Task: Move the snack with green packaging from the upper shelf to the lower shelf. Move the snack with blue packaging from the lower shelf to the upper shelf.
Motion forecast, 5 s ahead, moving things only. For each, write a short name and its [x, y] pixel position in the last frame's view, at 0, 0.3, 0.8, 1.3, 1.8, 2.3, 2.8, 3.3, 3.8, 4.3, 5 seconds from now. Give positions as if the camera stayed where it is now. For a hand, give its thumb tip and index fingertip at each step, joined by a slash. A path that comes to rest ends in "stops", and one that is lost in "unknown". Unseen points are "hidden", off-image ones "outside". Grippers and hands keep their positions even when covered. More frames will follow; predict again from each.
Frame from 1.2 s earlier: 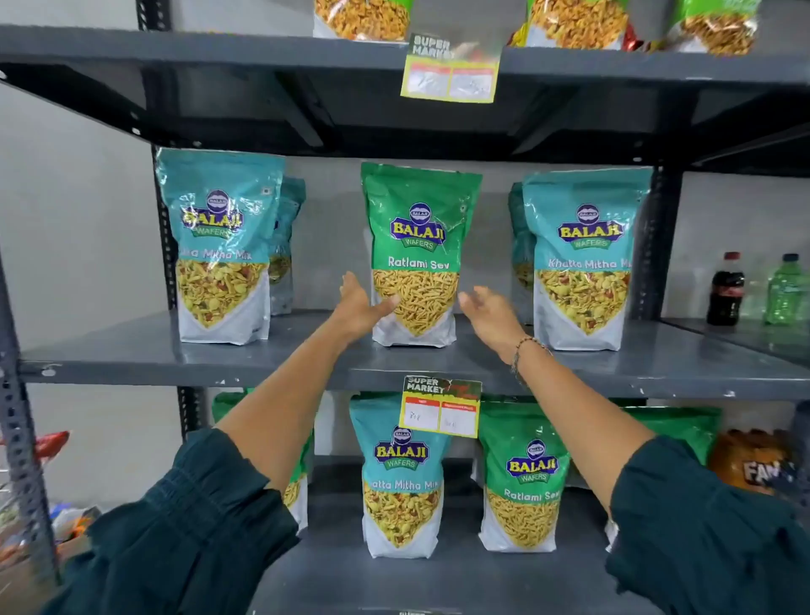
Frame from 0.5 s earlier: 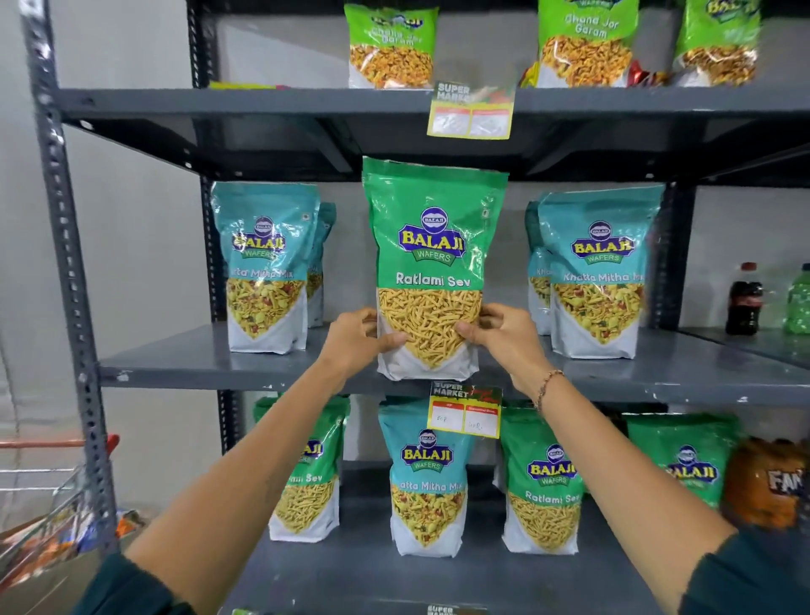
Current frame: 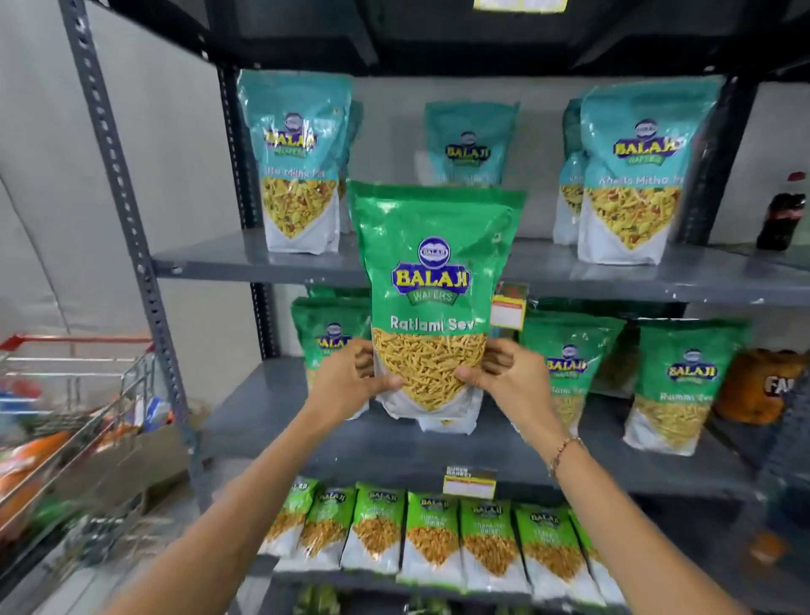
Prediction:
green Balaji Ratlami Sev pouch: [432, 304] [405, 377] [382, 376] stops
blue Balaji Khatta Mitha Mix pouch: [454, 356] [454, 356] [454, 356] [454, 356] [454, 356] [452, 354] [468, 366] [502, 403] [502, 346] [477, 175] [472, 172]
left hand: [403, 386]/[383, 358] [384, 443]/[366, 419] [364, 426]/[347, 405] [358, 427]/[339, 410] [448, 439]/[438, 417] [423, 400]/[415, 393] [435, 405]/[433, 397] [467, 451]/[460, 433] [456, 409]/[442, 391] [432, 253]/[428, 236] [444, 219]/[440, 211]
right hand: [454, 374]/[470, 348] [422, 440]/[435, 414] [396, 426]/[407, 409] [393, 422]/[401, 407] [470, 419]/[479, 416] [458, 410]/[475, 402] [469, 425]/[490, 425] [511, 471]/[534, 460] [514, 428]/[541, 411] [493, 263]/[517, 249] [485, 228]/[500, 219]

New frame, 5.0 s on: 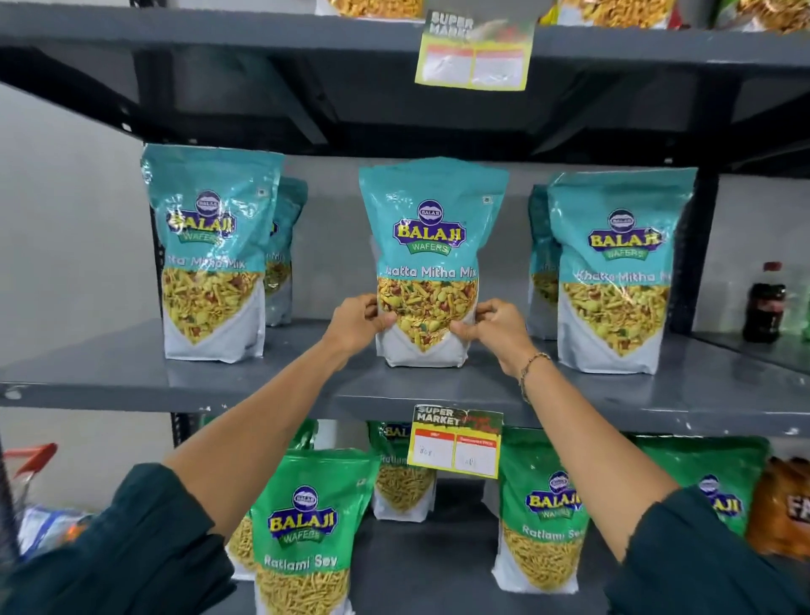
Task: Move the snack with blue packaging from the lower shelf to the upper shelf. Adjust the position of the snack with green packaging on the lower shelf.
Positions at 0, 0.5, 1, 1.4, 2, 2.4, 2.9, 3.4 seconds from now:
green Balaji Ratlami Sev pouch: [305, 539] [305, 539] [305, 539] [305, 539] [311, 524] [365, 508] [404, 494] [405, 494]
blue Balaji Khatta Mitha Mix pouch: [429, 262] [428, 268] [424, 328] stops
left hand: [395, 317]/[391, 306] [399, 318]/[397, 312] [367, 330]/[379, 333] [305, 523]/[318, 526] outside/[255, 571] [330, 582]/[315, 562] [379, 561]/[363, 540] [380, 553]/[358, 533]
right hand: [447, 328]/[465, 316] [449, 333]/[465, 321] [440, 344]/[435, 342] [380, 560]/[373, 565] outside/[345, 575] [383, 590]/[393, 563] [424, 566]/[434, 548] [425, 564]/[435, 544]

